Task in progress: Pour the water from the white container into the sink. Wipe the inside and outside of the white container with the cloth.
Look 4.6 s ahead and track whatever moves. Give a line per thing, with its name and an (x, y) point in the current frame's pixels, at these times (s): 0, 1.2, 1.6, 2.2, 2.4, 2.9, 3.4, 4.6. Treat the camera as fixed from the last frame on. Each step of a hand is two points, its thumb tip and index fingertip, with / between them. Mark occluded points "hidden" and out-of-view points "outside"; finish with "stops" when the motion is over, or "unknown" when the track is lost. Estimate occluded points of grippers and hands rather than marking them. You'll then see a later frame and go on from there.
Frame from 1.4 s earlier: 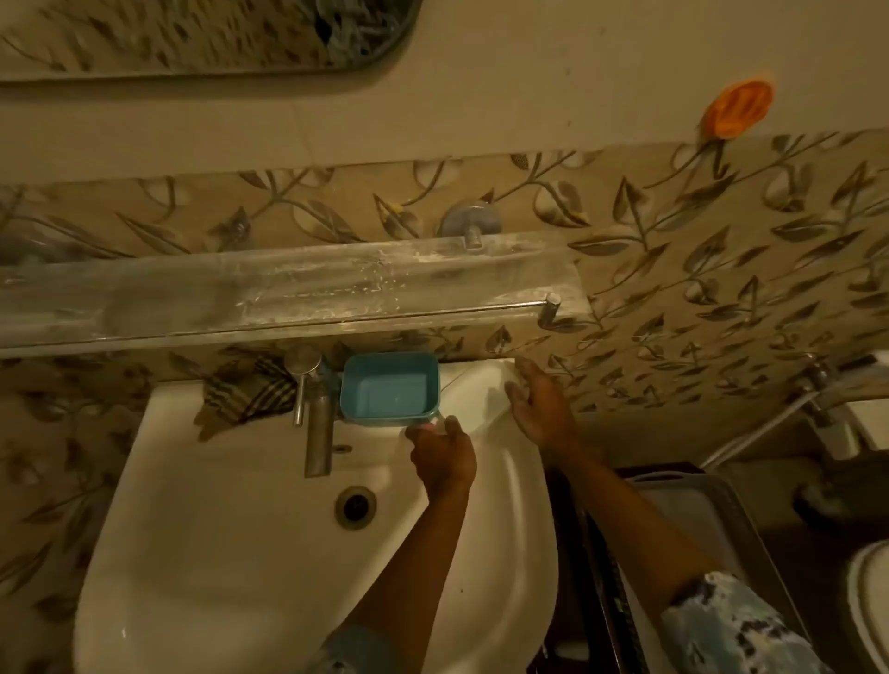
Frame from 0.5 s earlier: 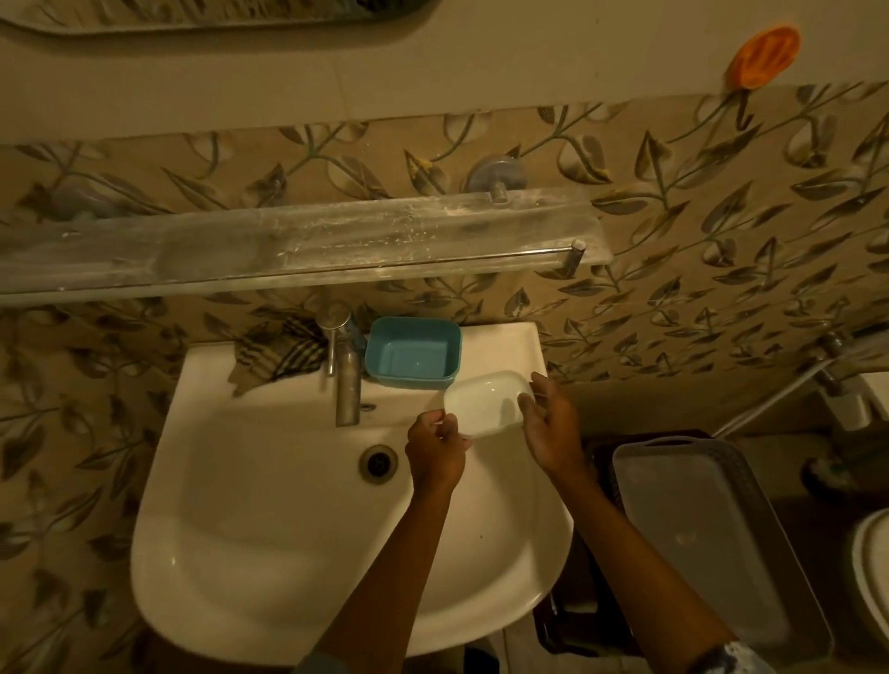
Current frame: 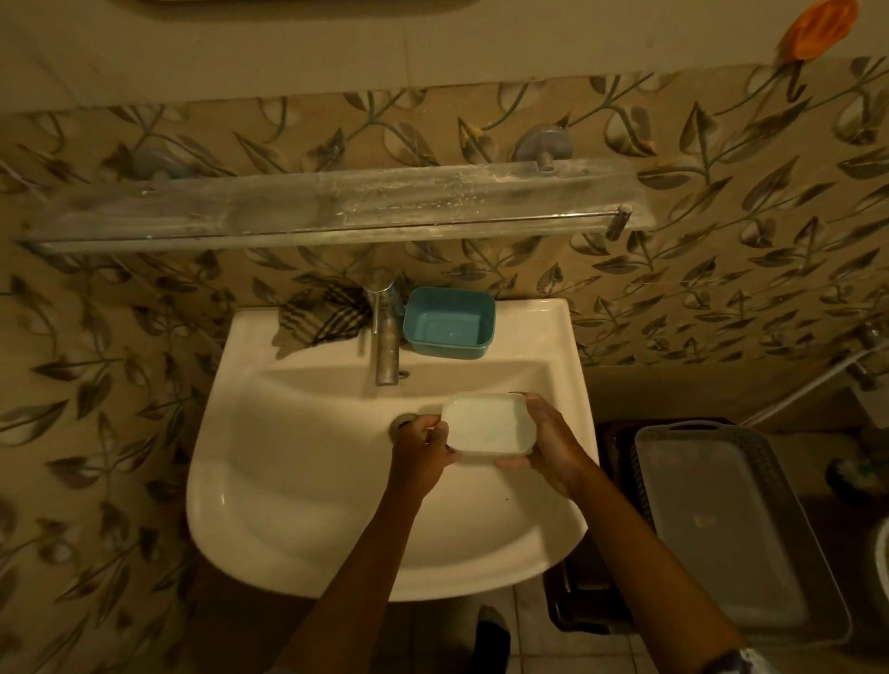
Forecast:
white plastic container: (489, 424) (467, 383) (451, 358) (462, 422) (463, 390) (494, 426) (478, 434) (448, 477)
checkered cloth: (324, 315) (324, 315) (324, 315) (324, 315) (324, 315) (324, 315) (336, 317) (415, 444)
left hand: (452, 426)/(454, 428) (341, 470)/(351, 472) unknown
right hand: (524, 394)/(502, 396) (498, 366)/(480, 347) (480, 353)/(461, 329) (462, 418)/(452, 400) (475, 411)/(467, 385) (492, 423)/(490, 412) (505, 424)/(480, 421) (453, 445)/(428, 441)

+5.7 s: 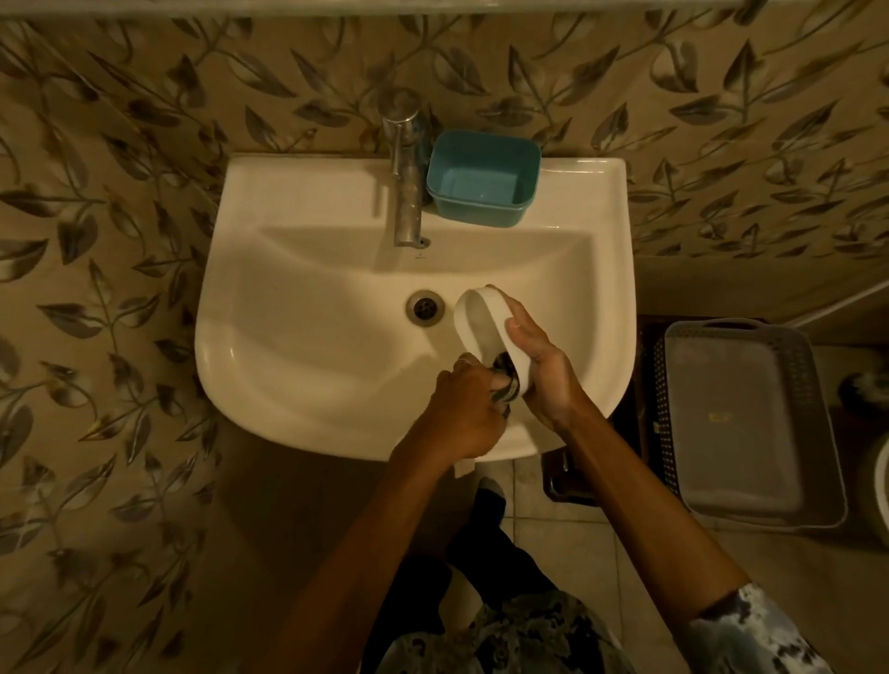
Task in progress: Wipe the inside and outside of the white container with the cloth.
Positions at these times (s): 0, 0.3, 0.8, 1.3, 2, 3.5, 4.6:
white plastic container: (489, 338) (507, 323) (516, 312) (527, 327) (524, 334) (523, 368) (503, 355)
checkered cloth: (500, 379) (507, 401) (526, 386) (509, 291) (505, 333) (506, 329) (497, 396)
left hand: (495, 400)/(505, 401) (520, 369)/(533, 364) (524, 355)/(537, 348) (500, 302)/(503, 288) (494, 350)/(492, 332) (478, 344)/(500, 329) (504, 363)/(515, 357)
right hand: (503, 325)/(484, 299) (524, 316)/(515, 283) (540, 302)/(524, 271) (531, 295)/(505, 279) (535, 309)/(519, 277) (531, 339)/(507, 318) (514, 341)/(503, 313)

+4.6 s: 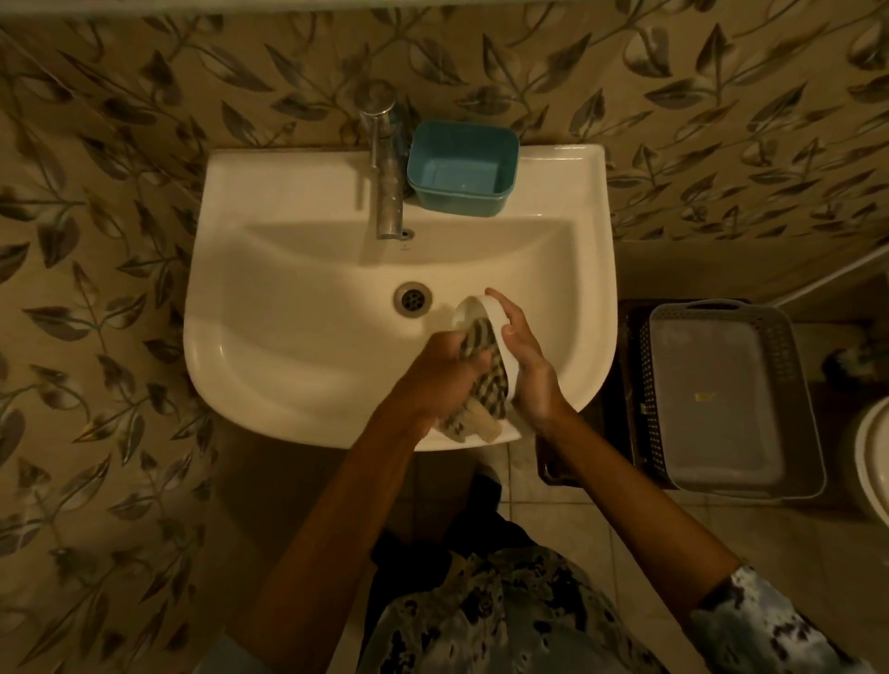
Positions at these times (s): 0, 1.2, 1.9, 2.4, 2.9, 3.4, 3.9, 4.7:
white plastic container: (488, 343) (510, 380) (525, 316) (501, 349) (502, 351) (495, 348) (506, 371) (508, 362)
checkered cloth: (479, 382) (470, 334) (460, 332) (453, 268) (437, 292) (407, 295) (434, 311) (436, 354)
left hand: (488, 350)/(499, 345) (450, 336)/(475, 333) (451, 322)/(459, 304) (464, 275)/(467, 259) (455, 303)/(443, 273) (428, 308)/(424, 281) (438, 330)/(452, 312) (453, 348)/(444, 318)
right hand: (497, 329)/(487, 302) (510, 334)/(478, 352) (512, 282)/(498, 289) (501, 302)/(491, 284) (501, 304)/(497, 308) (468, 300)/(482, 302) (474, 325)/(506, 329) (557, 270)/(524, 305)

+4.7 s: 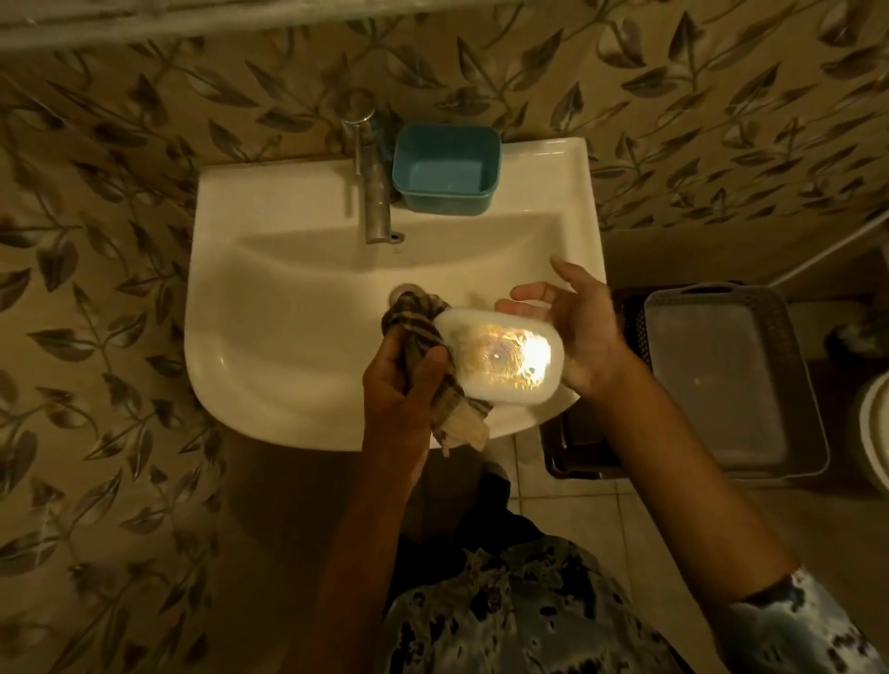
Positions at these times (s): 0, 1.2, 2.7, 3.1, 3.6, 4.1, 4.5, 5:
white plastic container: (500, 356) (493, 379) (487, 390) (485, 405) (493, 407) (475, 354) (472, 350) (498, 342)
checkered cloth: (428, 352) (434, 366) (423, 334) (430, 328) (443, 315) (368, 319) (416, 291) (461, 307)
left hand: (443, 345)/(435, 316) (466, 384)/(451, 338) (427, 337)/(446, 346) (441, 338)/(460, 344) (447, 332)/(468, 322) (371, 335)/(364, 298) (437, 344)/(436, 315) (457, 319)/(451, 279)
right hand: (543, 262)/(512, 299) (485, 314)/(481, 320) (453, 347)/(459, 335) (455, 364)/(464, 363) (468, 356)/(467, 359) (499, 309)/(473, 315) (478, 291)/(438, 299) (494, 300)/(464, 291)

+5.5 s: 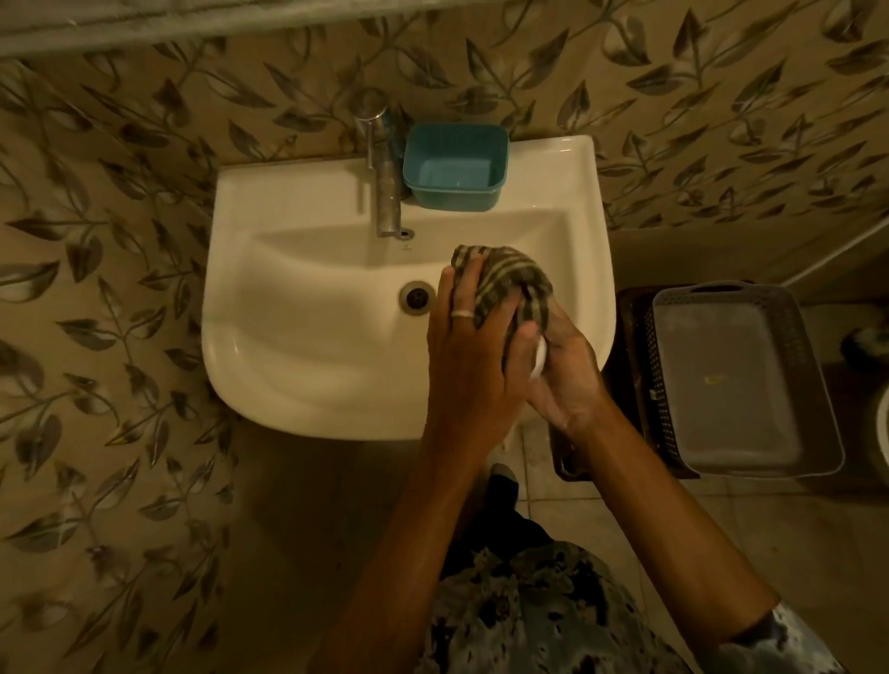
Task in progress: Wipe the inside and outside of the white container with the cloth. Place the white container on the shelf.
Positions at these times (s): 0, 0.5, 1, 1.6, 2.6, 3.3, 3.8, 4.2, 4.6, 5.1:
white plastic container: (538, 354) (502, 271) (476, 299) (485, 271) (271, 35) outside outside stops
checkered cloth: (503, 285) (521, 310) (383, 294) (327, 171) hidden (303, 158) (303, 158) (303, 158) (303, 158) (320, 161)
blue plastic container: (456, 165) (456, 165) (456, 165) (456, 165) (456, 165) (456, 165) (456, 165) (456, 165) (457, 164) (472, 265)
left hand: (519, 316)/(512, 283) (546, 346)/(542, 317) (380, 271)/(377, 265) (346, 222)/(365, 202) (219, 61)/(175, 6) outside outside (214, 180)/(220, 158) (329, 284)/(335, 271) (368, 196)/(353, 137)
right hand: (533, 301)/(493, 288) (513, 275)/(474, 282) (501, 266)/(476, 255) (506, 237)/(500, 237) (250, 75)/outside outside outside (444, 134)/(444, 125) (474, 204)/(461, 188) (496, 257)/(480, 277)

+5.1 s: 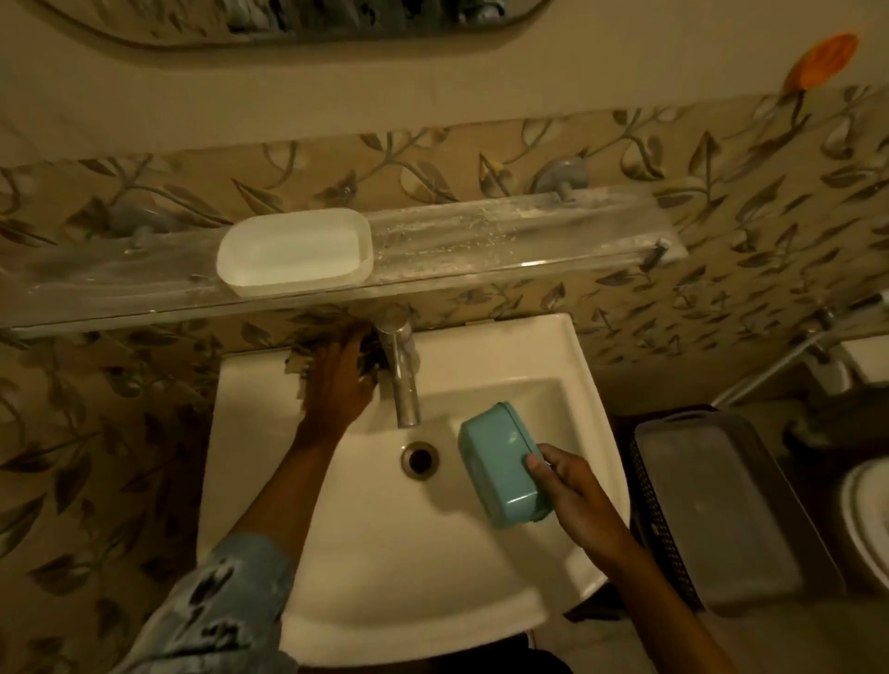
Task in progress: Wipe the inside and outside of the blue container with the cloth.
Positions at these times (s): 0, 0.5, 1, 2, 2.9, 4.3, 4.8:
checkered cloth: (338, 357) (348, 376) (398, 394) (618, 465) (651, 552) (626, 509) (566, 526)
blue plastic container: (504, 464) (561, 472) (573, 500) outside outside outside hidden
left hand: (378, 377)/(363, 327) (347, 385)/(337, 370) (373, 389)/(368, 354) (602, 473)/(610, 415) (623, 547)/(635, 482) (586, 489)/(601, 442) (522, 485)/(520, 429)
right hand: (525, 454)/(509, 470) (560, 463)/(533, 458) (554, 462)/(527, 456) (638, 517)/(576, 475) (685, 479)/(593, 451) (680, 464)/(609, 489) (706, 475)/(638, 505)

